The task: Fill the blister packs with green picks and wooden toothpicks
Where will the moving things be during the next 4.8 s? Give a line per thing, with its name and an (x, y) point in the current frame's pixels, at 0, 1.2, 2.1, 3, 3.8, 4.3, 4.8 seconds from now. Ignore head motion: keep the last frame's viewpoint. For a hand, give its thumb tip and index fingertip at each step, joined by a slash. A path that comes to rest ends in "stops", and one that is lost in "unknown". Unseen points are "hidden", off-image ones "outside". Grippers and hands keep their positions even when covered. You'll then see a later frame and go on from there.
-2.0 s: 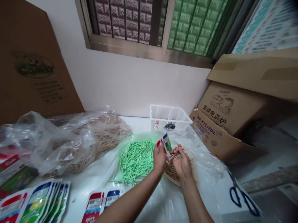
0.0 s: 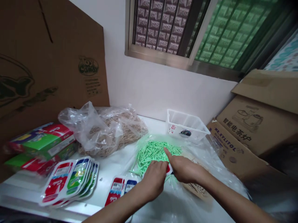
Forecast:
red and green printed pouch: (168, 168) (156, 194) (157, 195) (160, 194) (163, 202) (166, 179) (150, 175)
bunch of wooden toothpicks: hidden (164, 167) (164, 169) (166, 172) (168, 177) (170, 171) hidden
left hand: (164, 174)/(169, 170) (166, 172)/(168, 180) (167, 173)/(173, 173) (167, 176)/(170, 185) (167, 176)/(167, 185) (166, 182)/(167, 180) (150, 183)/(148, 155)
right hand: (178, 173)/(164, 152) (167, 167)/(166, 171) (167, 166)/(164, 168) (170, 165)/(168, 171) (172, 172)/(170, 175) (180, 164)/(175, 163) (166, 172)/(163, 172)

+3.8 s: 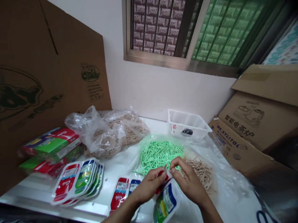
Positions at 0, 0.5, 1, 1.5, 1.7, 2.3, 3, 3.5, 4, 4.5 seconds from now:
red and green printed pouch: (164, 197) (166, 175) (152, 172) (103, 186) (77, 184) (75, 180) stops
red and green printed pouch: (127, 192) (127, 192) (127, 192) (127, 192) (127, 192) (124, 204) (128, 185) (128, 193) (130, 189) (128, 180)
bunch of wooden toothpicks: (169, 173) (170, 166) hidden hidden hidden hidden hidden hidden hidden hidden
left hand: (168, 172)/(169, 181) (167, 178)/(168, 176) (152, 179)/(149, 153) (100, 174)/(97, 163) (74, 174)/(69, 162) (122, 194)/(116, 186) (123, 187)/(130, 179) (122, 177)/(126, 170) (126, 174)/(132, 171) (121, 169)/(127, 167)
right hand: (172, 168)/(171, 171) (179, 160)/(175, 160) (167, 168)/(164, 169) (117, 177)/(122, 182) (89, 178)/(92, 181) (131, 179)/(132, 184) (138, 182)/(138, 178) (138, 182)/(142, 190) (143, 178)/(143, 180) (142, 183)/(146, 174)

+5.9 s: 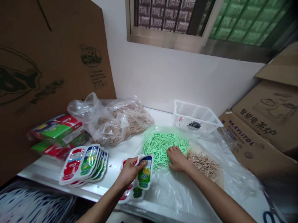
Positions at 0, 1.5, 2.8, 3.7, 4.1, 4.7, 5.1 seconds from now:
red and green printed pouch: (140, 172) (161, 139) (165, 136) (163, 140) (161, 140) (154, 150) (154, 152)
bunch of green picks: hidden (170, 146) (168, 146) (166, 154) (164, 151) (172, 146) (168, 147)
left hand: (149, 163)/(149, 165) (160, 133)/(160, 138) (166, 133)/(166, 138) (161, 136)/(163, 139) (162, 134)/(161, 139) (159, 143)/(157, 147) (159, 144)/(158, 149)
right hand: (169, 162)/(168, 155) (173, 136)/(171, 141) (170, 153)/(165, 152) (166, 147)/(163, 145) (166, 155)/(164, 155) (172, 149)/(169, 149) (166, 151)/(163, 154)

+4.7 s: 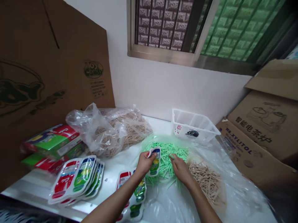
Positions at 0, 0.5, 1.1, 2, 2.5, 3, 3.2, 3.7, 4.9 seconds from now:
red and green printed pouch: (153, 162) (154, 164) (155, 167) (153, 166) (153, 169) (155, 168) (155, 170) (155, 175) (154, 170)
bunch of green picks: (172, 157) (168, 158) (166, 166) (169, 165) (167, 167) (168, 168) (166, 171) (166, 177) (168, 169)
left hand: (158, 154)/(157, 157) (158, 155)/(157, 160) (159, 167)/(156, 171) (158, 168)/(154, 172) (158, 165)/(153, 174) (161, 170)/(156, 174) (161, 170)/(156, 176) (155, 174)/(160, 174) (162, 178)/(158, 175)
right hand: (172, 159)/(169, 160) (166, 162)/(162, 165) (167, 171)/(165, 171) (168, 170)/(165, 169) (167, 172)/(166, 173) (168, 173)/(166, 174) (168, 177)/(167, 179) (167, 183)/(172, 189) (167, 176)/(178, 182)

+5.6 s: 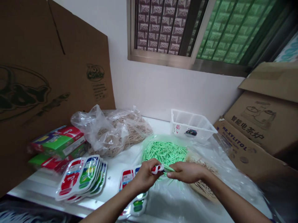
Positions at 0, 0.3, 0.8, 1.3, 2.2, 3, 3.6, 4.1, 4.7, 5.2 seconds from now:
red and green printed pouch: (157, 169) (158, 172) (155, 182) (157, 185) (159, 187) (160, 187) (161, 186) (153, 175) (158, 172) (163, 178)
bunch of green picks: (168, 168) (168, 172) (162, 162) (163, 164) (165, 164) (166, 166) hidden hidden hidden hidden
left hand: (163, 171)/(161, 172) (163, 174)/(163, 174) (164, 168)/(159, 175) (164, 168)/(162, 175) (165, 170)/(165, 176) (167, 170)/(164, 178) (170, 174)/(167, 179) (162, 169)/(158, 170) (167, 176)/(164, 168) (171, 180)/(169, 170)
right hand: (168, 176)/(175, 181) (169, 179)/(173, 179) (166, 164)/(166, 164) (166, 163)/(165, 165) (168, 163)/(167, 162) (169, 163)/(168, 160) (168, 166)/(163, 155) (171, 182)/(167, 184) (179, 160)/(179, 156) (174, 172)/(172, 172)

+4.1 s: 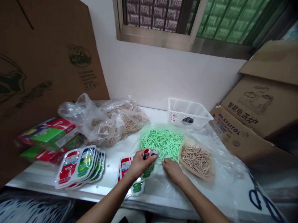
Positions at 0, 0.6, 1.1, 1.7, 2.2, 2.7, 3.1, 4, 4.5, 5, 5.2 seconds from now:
red and green printed pouch: (149, 162) (154, 159) (159, 164) (163, 159) (162, 156) (166, 149) (170, 145) (195, 135) (184, 135) (181, 136) (179, 136)
bunch of wooden toothpicks: hidden hidden hidden hidden hidden hidden (197, 152) (197, 146) (190, 148) (188, 148) (189, 150)
left hand: (157, 156)/(154, 157) (162, 162)/(160, 155) (166, 165)/(165, 156) (164, 154)/(164, 159) (162, 150)/(161, 156) (167, 143)/(166, 150) (171, 139)/(172, 144) (190, 132)/(193, 129) (183, 132)/(186, 134) unknown
right hand: (167, 166)/(164, 168) (174, 147)/(174, 143) (170, 158)/(167, 158) (197, 161)/(193, 159) (199, 155)/(193, 151) (197, 150)/(196, 145) (197, 149)/(197, 151) (198, 145)/(196, 146) (195, 143)/(191, 141) (189, 153)/(186, 153) (189, 150)/(186, 151)

